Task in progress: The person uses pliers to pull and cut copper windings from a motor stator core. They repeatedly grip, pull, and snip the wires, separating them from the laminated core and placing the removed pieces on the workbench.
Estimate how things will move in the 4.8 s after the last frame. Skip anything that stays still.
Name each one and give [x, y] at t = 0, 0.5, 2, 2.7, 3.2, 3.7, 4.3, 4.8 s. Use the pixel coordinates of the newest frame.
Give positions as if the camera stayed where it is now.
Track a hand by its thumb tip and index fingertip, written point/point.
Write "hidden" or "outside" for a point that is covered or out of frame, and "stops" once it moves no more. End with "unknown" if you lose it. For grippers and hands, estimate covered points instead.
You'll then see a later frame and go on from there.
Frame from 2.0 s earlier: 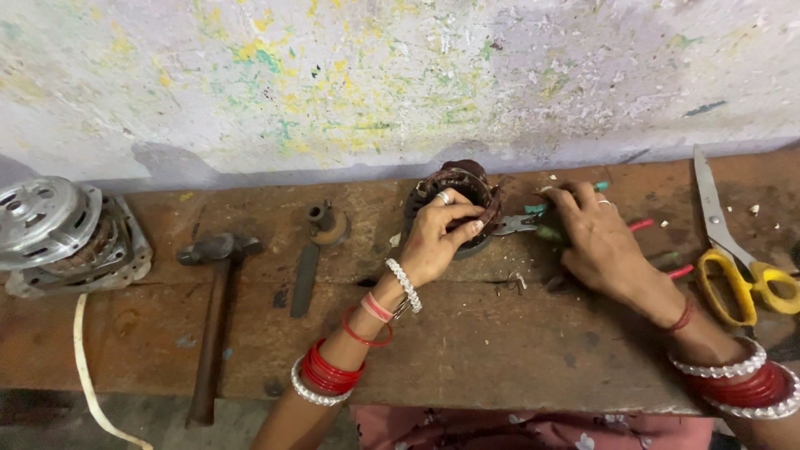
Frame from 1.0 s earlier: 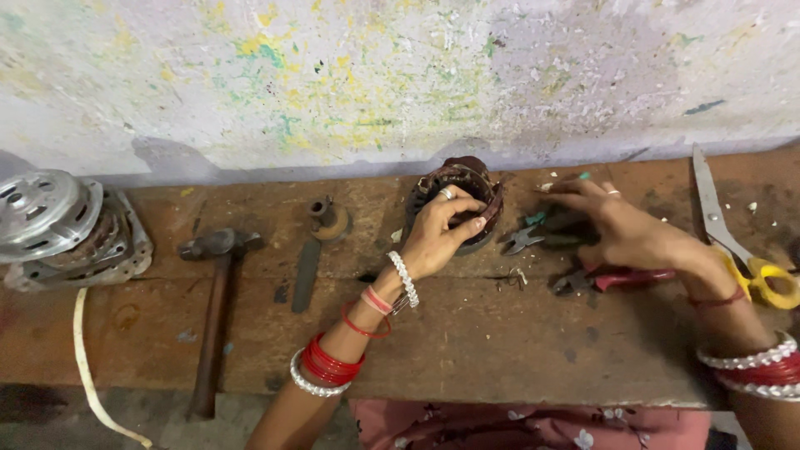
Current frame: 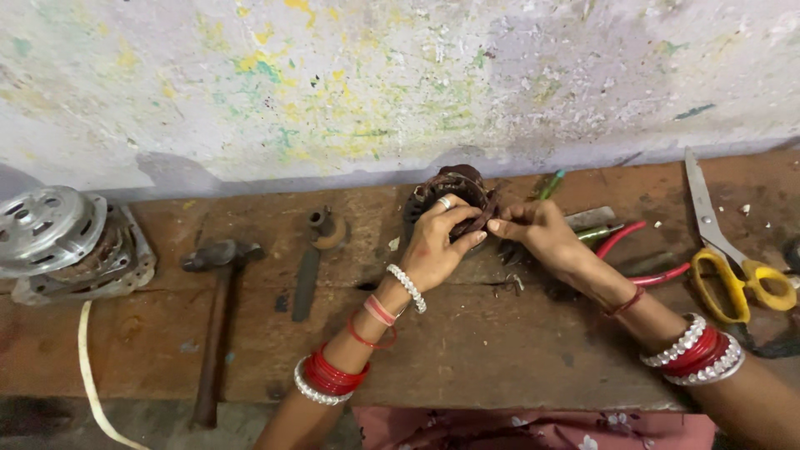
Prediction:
green-handled pliers: [542, 220] [542, 220] [542, 220] [542, 220] [542, 220] [542, 220] [537, 231] [537, 239]
left hand: [482, 236]/[478, 212] [478, 244]/[477, 222] [479, 242]/[475, 222] [491, 233]/[467, 205] [493, 225]/[467, 232] [486, 232]/[465, 238] [480, 244]/[457, 227] [456, 211]/[460, 226]
right hand: [494, 225]/[496, 235] [514, 215]/[507, 231] [523, 234]/[505, 203] [500, 223]/[498, 209] [505, 227]/[508, 217] [514, 249]/[512, 240] [575, 237]/[531, 200] [576, 227]/[526, 201]

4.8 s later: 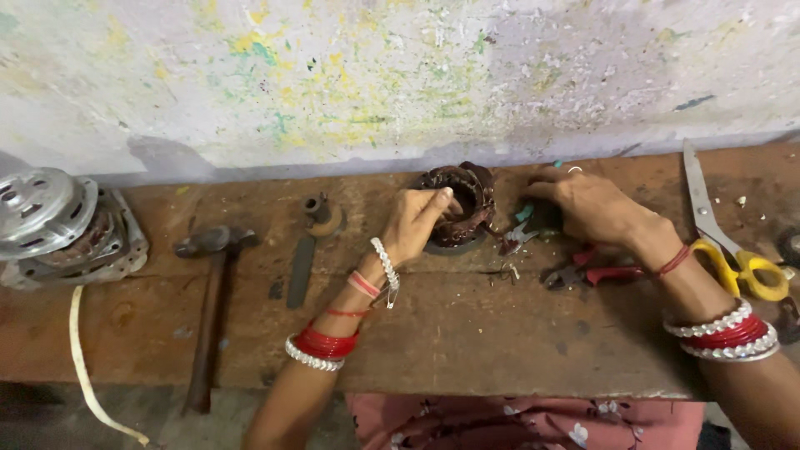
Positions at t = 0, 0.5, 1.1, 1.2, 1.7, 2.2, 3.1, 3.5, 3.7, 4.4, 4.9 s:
green-handled pliers: [535, 219] [541, 214] [538, 220] [545, 217] [559, 189] [566, 201] [512, 210] [514, 206] [521, 212] [560, 208] [543, 205]
left hand: [453, 195]/[458, 211] [473, 234]/[477, 201] [487, 248]/[486, 232] [488, 245]/[487, 231] [497, 249]/[496, 211] [493, 222]/[492, 193] [482, 211]/[471, 218] [478, 211]/[473, 222] [484, 219]/[479, 229] [479, 223]/[465, 211] [477, 222]/[460, 222]
right hand: [573, 213]/[524, 187] [582, 212]/[548, 182] [571, 232]/[550, 201] [576, 227]/[559, 197] [582, 193]/[575, 171] [579, 188]/[583, 178] [512, 251]/[507, 164] [530, 208]/[515, 159] [535, 195]/[526, 168] [604, 206]/[568, 162] [578, 202]/[553, 158]

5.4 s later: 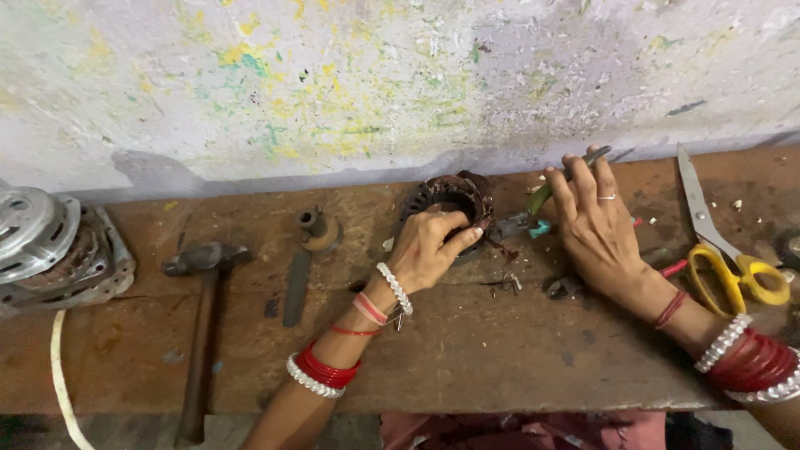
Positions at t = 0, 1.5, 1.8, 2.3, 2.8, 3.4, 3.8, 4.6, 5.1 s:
green-handled pliers: [540, 216] [544, 219] [546, 223] [548, 216] [544, 225] [548, 240] [537, 233] [535, 265] [525, 283]
left hand: [478, 230]/[463, 234] [477, 224]/[460, 227] [481, 222]/[462, 227] [489, 204]/[463, 219] [488, 204]/[464, 218] [485, 206]/[460, 222] [483, 201]/[461, 217] [477, 215]/[454, 223] [475, 224]/[446, 234]
right hand: [572, 208]/[557, 165] [580, 230]/[575, 228] [568, 239]/[572, 234] [566, 248]/[570, 185] [560, 251]/[569, 213] [556, 265]/[554, 235] [550, 258]/[551, 209] [540, 291]/[514, 245] [534, 287]/[534, 301]

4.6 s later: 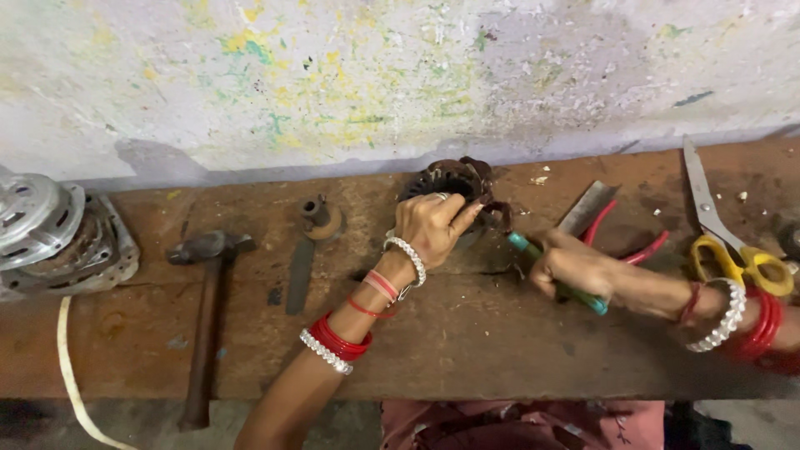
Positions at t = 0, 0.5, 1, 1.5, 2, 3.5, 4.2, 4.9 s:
motor stator with copper windings: [446, 200] [449, 204] [456, 206] [454, 207] [456, 204] [462, 215] stops
green-handled pliers: [538, 256] [527, 274] [544, 254] [554, 229] [552, 221] [564, 213] stops
left hand: [479, 205]/[456, 214] [477, 215]/[448, 225] [493, 211]/[467, 224] [494, 208]/[467, 223] [486, 200]/[463, 218] [474, 205]/[466, 217] [464, 207]/[454, 207] [448, 217]/[449, 210]
right hand: [543, 282]/[516, 236] [536, 278]/[536, 292] [553, 282]/[538, 265] [595, 253]/[573, 214] [569, 247]/[557, 184] [580, 242]/[574, 173] [478, 242]/[474, 230] [560, 206]/[562, 180]

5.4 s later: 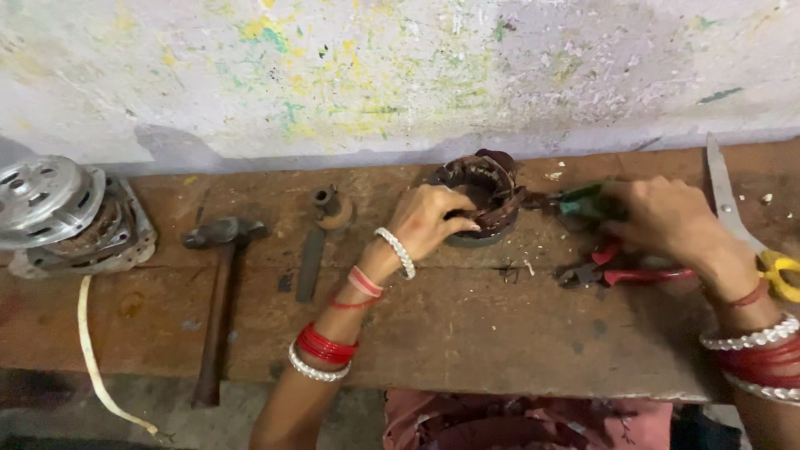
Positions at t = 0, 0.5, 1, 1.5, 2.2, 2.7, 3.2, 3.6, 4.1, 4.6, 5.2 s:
motor stator with copper windings: [476, 200] [490, 201] [482, 201] [480, 203] [485, 200] [457, 194] stops
green-handled pliers: [580, 202] [591, 200] [605, 201] [605, 201] [592, 199] [627, 157] [562, 200] [550, 210] [540, 213] [542, 223] [557, 212]
left hand: [475, 227]/[469, 209] [486, 237]/[485, 211] [491, 227]/[490, 210] [489, 226]/[490, 218] [497, 258]/[483, 220] [500, 234]/[476, 203] [499, 234]/[477, 199] [498, 237]/[476, 205] [499, 233]/[476, 198] [500, 238]/[473, 206] [496, 242]/[469, 216]
right hand: [607, 228]/[604, 193] [599, 243]/[601, 196] [532, 212]/[528, 195] [524, 223]/[511, 212] [618, 226]/[608, 169] [631, 192]/[637, 160] [603, 221]/[573, 165] [589, 223]/[571, 168] [570, 229]/[573, 182] [571, 249]/[559, 204] [585, 242]/[567, 213]

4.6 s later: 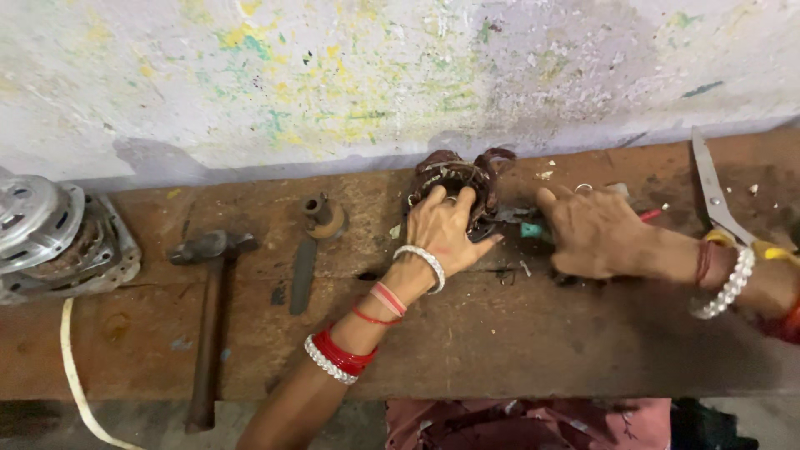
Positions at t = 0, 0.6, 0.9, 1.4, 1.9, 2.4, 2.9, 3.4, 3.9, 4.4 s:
green-handled pliers: [538, 222] [552, 211] [543, 215] [537, 223] [551, 224] [551, 224] [619, 149] [584, 176] [568, 214] [555, 212]
right hand: [568, 247]/[554, 203] [581, 240]/[561, 211] [578, 238]/[564, 202] [584, 239]/[561, 202] [572, 263]/[536, 214] [571, 258]/[547, 196] [593, 165]/[587, 171] [566, 208]/[577, 212] [630, 243]/[593, 178] [611, 228]/[583, 167]

